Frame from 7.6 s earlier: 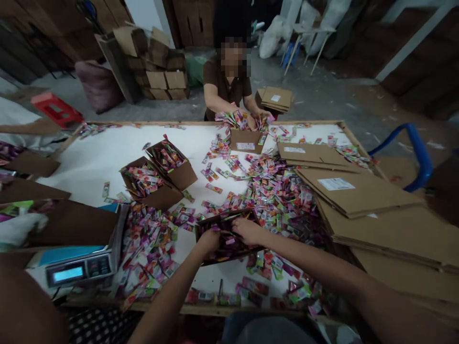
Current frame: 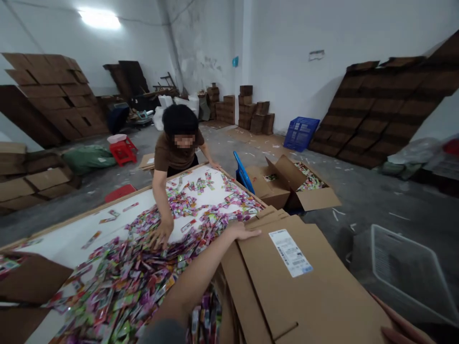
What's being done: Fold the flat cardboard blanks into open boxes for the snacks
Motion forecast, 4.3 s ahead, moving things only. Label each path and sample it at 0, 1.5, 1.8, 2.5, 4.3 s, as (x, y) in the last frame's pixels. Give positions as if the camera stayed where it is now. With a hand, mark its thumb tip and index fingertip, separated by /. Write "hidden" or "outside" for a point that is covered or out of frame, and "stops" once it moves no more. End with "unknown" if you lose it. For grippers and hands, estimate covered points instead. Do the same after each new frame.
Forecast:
cardboard box blank with white label: (305, 282) (335, 308) (361, 248) (289, 267) (296, 268)
stack of flat cardboard blanks: (276, 287) outside stops
left hand: (260, 233)/(247, 233) (242, 286)/(234, 263) (211, 192)/(203, 157) (257, 258)/(256, 224) (348, 238)/(313, 217)
right hand: (381, 318)/(364, 290) (414, 317)/(399, 306) outside (406, 219)/(405, 199) (287, 298)/(304, 283)

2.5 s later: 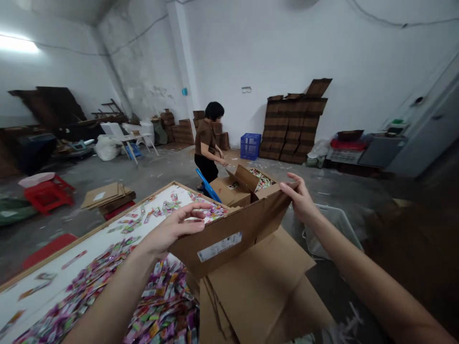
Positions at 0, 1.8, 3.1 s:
cardboard box blank with white label: (233, 232) (245, 238) (206, 248)
left hand: (205, 226)/(207, 211) (266, 205)/(252, 201) (207, 339)/(184, 193)
right hand: (281, 185)/(286, 176) (243, 261)/(253, 247) unknown

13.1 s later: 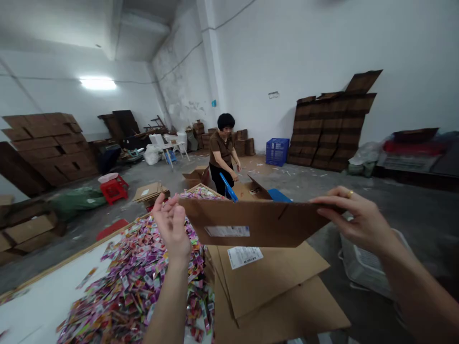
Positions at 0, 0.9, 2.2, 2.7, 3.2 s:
cardboard box blank with white label: (251, 222) (262, 232) (262, 238) (271, 247) (274, 250)
left hand: (180, 204)/(166, 194) (226, 195)/(224, 190) (259, 195)/(258, 190) (291, 232)/(270, 217) (287, 233)/(267, 213)

